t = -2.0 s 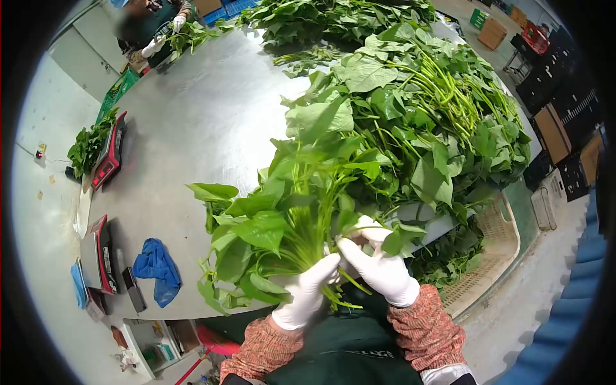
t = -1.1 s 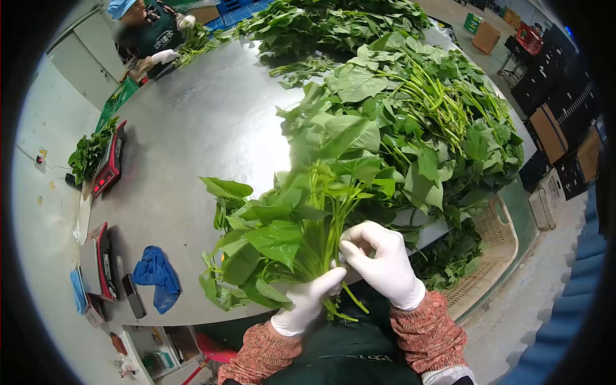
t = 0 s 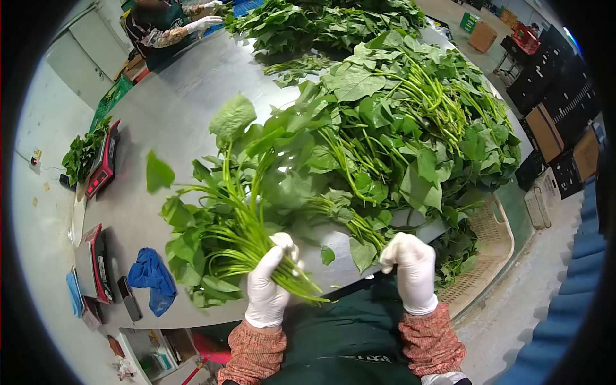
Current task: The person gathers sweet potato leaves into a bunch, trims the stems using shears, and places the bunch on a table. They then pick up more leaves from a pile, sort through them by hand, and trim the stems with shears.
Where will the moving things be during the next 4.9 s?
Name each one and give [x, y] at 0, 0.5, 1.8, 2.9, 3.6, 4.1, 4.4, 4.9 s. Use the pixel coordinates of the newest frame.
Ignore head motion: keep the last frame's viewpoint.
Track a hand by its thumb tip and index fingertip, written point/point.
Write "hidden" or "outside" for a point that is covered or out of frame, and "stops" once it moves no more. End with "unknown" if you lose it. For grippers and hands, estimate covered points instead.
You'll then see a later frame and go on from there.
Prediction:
large bunch of sweet potato leaves: [231, 223] [213, 223] [265, 232] [263, 223] [276, 232] [245, 231] [211, 235] [187, 240]
leafy sweet potato sprig: [332, 212] [332, 212] [332, 212] [332, 212] [332, 212] [332, 212] [324, 212] [339, 144]
left hand: [278, 249]/[280, 244] [257, 245]/[256, 243] [312, 253]/[313, 250] [305, 264]/[311, 254] [324, 289]/[335, 270] [287, 263]/[286, 271] [254, 246]/[257, 258] [226, 241]/[229, 255]
right hand: [404, 245]/[392, 260] [369, 209]/[372, 202] [436, 236]/[413, 215] [334, 285]/[334, 278] [321, 266]/[316, 249] [350, 235]/[348, 232] [377, 238]/[381, 230] [374, 221]/[359, 237]

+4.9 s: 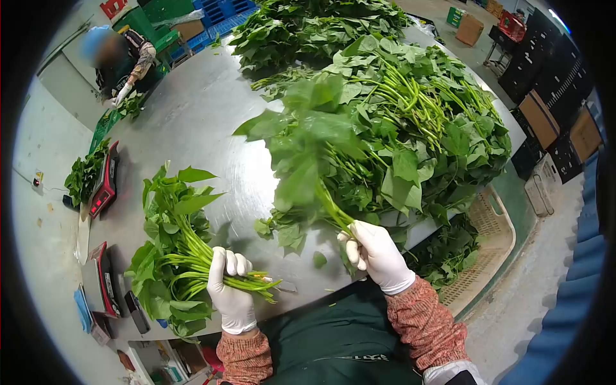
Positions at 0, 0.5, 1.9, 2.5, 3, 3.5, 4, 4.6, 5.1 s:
large bunch of sweet potato leaves: [183, 250] [215, 249] [183, 251] [217, 242] [194, 246] [196, 239] [191, 238] [190, 235] [206, 240]
leafy sweet potato sprig: [308, 154] [292, 168] hidden hidden hidden hidden hidden hidden hidden
handful of sweet potato sprigs: hidden hidden hidden hidden [311, 215] [317, 211] [330, 163] [326, 151] [313, 169]
left hand: [218, 250]/[222, 262] [270, 256]/[275, 256] [241, 256]/[245, 257] [277, 269]/[279, 263] [243, 257]/[248, 262] [238, 257]/[241, 263] [230, 253]/[233, 257] [229, 252]/[231, 255] [256, 256]/[259, 257]
right hand: [356, 224]/[343, 241] [319, 258]/[314, 272] [365, 223]/[381, 230] [309, 285]/[308, 280] [382, 235]/[386, 253] [362, 241]/[372, 238] [377, 219]/[371, 230] [376, 206]/[357, 211] [327, 248]/[321, 245]

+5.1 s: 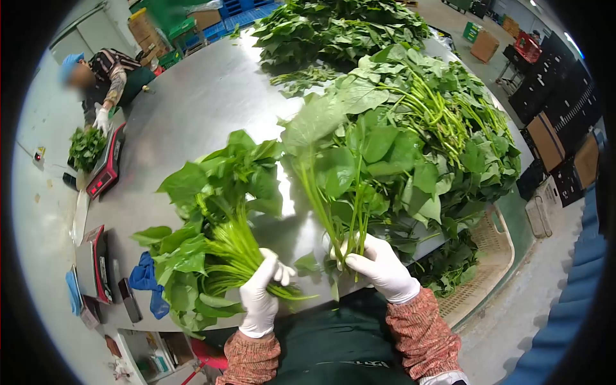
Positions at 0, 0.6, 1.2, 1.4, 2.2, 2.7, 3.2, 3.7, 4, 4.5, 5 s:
large bunch of sweet potato leaves: [219, 236] [210, 239] [243, 235] [256, 233] [279, 240] [248, 234] [201, 236] [190, 242] [236, 252] [217, 238] [195, 240]
broad-leaved sweet potato sprig: hidden [307, 232] [307, 232] [307, 232] [307, 232] [307, 232] [286, 221] [336, 161] [274, 195] hidden hidden
left hand: [273, 257]/[275, 257] [263, 254]/[264, 250] [290, 270]/[293, 263] [290, 271]/[295, 266] [313, 279]/[318, 276] [300, 265]/[299, 255] [251, 262]/[249, 260] [234, 256]/[233, 255] [295, 272]/[297, 257] [269, 262]/[265, 248] [245, 269]/[239, 260]
right hand: [347, 254]/[340, 250] [478, 242]/[463, 234] [333, 285]/[333, 275] [334, 284]/[334, 282] [327, 291]/[329, 290] [336, 285]/[334, 281] [331, 259]/[340, 256] [346, 254]/[345, 258] [324, 278]/[324, 282] [428, 260]/[412, 248] [405, 286]/[396, 272]

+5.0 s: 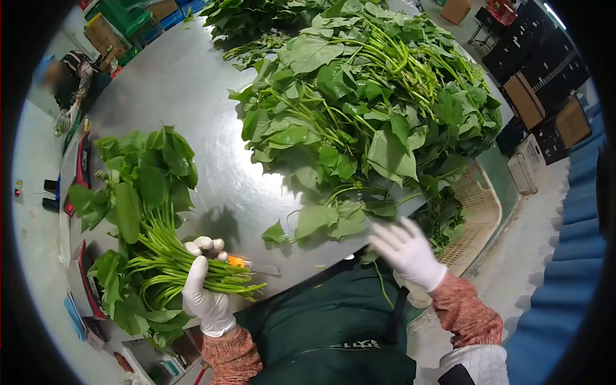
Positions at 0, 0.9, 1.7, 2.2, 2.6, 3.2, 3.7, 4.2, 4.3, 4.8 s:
large bunch of sweet potato leaves: [149, 236] [184, 208] [221, 233] [207, 231] [207, 237] [194, 233] [175, 244] [170, 264] [172, 256] [181, 250]
pale-leaved sweet potato sprig: hidden [355, 186] [260, 198] hidden hidden hidden hidden hidden hidden hidden
tangled sweet potato sprigs: hidden hidden hidden hidden hidden [298, 116] [290, 120] [214, 159] [217, 130] [228, 173]
left hand: [204, 259]/[197, 250] [222, 242]/[217, 229] [282, 256]/[276, 239] [255, 241]/[257, 237] [283, 252]/[277, 232] [272, 249]/[267, 232] [224, 248]/[225, 251] [221, 252]/[221, 251] [221, 252]/[220, 251] [226, 248]/[228, 248]
right hand: [387, 255]/[375, 240] [419, 209]/[422, 201] [303, 268]/[298, 264] [421, 205]/[399, 194] [263, 261]/[259, 249] [252, 259]/[252, 249] [338, 143]/[345, 138] [317, 200]/[315, 190] [315, 200]/[311, 193] [325, 203]/[327, 192]

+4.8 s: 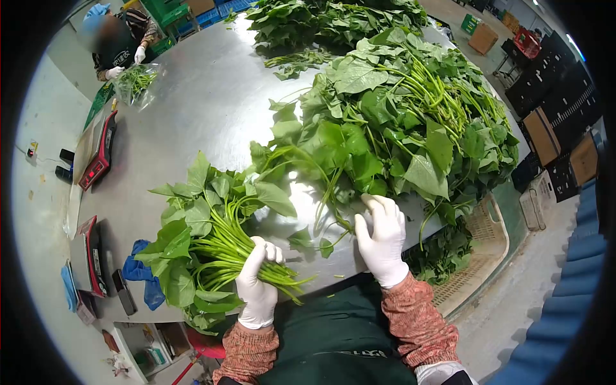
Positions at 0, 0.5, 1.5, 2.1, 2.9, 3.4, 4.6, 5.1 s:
large bunch of sweet potato leaves: [214, 243] [211, 246] [228, 229] [229, 239] [193, 239] [209, 241] [203, 237] [217, 247]
tangled sweet potato sprigs: [303, 168] [303, 168] [303, 168] [303, 168] [311, 148] [328, 154] hidden hidden
glossy-leaved sweet potato sprig: [346, 159] [379, 171] hidden hidden hidden hidden hidden hidden
left hand: [261, 246]/[261, 246] [262, 246]/[260, 245] [282, 256]/[279, 247] [286, 255]/[283, 256] [232, 239]/[232, 243] [255, 243]/[252, 245] [262, 239]/[263, 245] [284, 253]/[289, 246]
right hand: [358, 216]/[360, 207] [327, 233]/[328, 228] [310, 275]/[308, 261] [315, 269]/[317, 267] [346, 213]/[341, 213] [356, 229]/[348, 230] [395, 269]/[386, 257] [290, 298]/[297, 240]

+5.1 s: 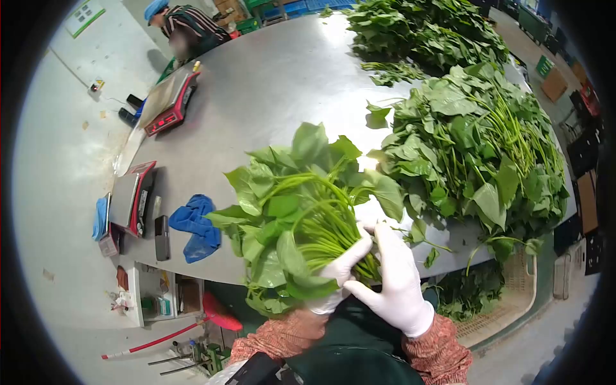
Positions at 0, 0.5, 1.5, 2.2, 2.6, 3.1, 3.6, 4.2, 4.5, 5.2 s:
large bunch of sweet potato leaves: [303, 217] [316, 204] [331, 222] [336, 228] [317, 216] [336, 209] [339, 207] [369, 171] [329, 176] [283, 208]
small cluster of glossy leaves: hidden hidden [385, 231] [422, 240] [452, 245] [496, 287] hidden hidden hidden hidden
left hand: [363, 239]/[368, 234] [368, 249]/[375, 233] [354, 265]/[359, 254] [358, 265]/[362, 258] [364, 265]/[368, 259] [376, 254]/[374, 261] [391, 259]/[391, 238] [383, 323]/[386, 306] [368, 224]/[386, 197] [303, 228]/[295, 203]
right hand: [356, 281]/[384, 227] [356, 270]/[363, 252] [412, 231]/[414, 209] [443, 224]/[446, 222] [493, 245]/[489, 247] [532, 293]/[538, 287] [370, 281]/[393, 234] [396, 237]/[404, 214] [376, 253]/[388, 235] [344, 267]/[323, 200]

